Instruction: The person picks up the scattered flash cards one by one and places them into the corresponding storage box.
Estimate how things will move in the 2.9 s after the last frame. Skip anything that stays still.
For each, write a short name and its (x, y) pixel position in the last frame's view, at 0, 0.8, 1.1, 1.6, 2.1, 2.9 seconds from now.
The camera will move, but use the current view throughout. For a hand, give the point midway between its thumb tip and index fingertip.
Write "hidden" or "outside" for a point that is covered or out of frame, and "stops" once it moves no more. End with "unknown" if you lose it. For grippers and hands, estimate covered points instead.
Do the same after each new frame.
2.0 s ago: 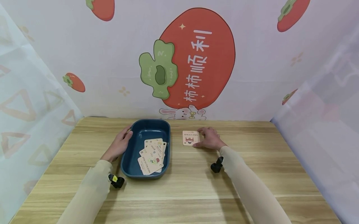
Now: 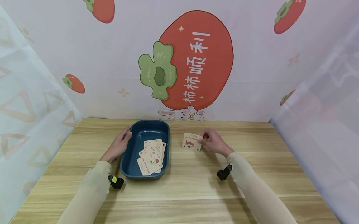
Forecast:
beige flash card with a red picture: (192, 142) (191, 136) (189, 132) (182, 131) (167, 135) (157, 146)
right hand: (200, 141) (199, 136) (197, 132) (191, 131) (176, 135) (165, 144)

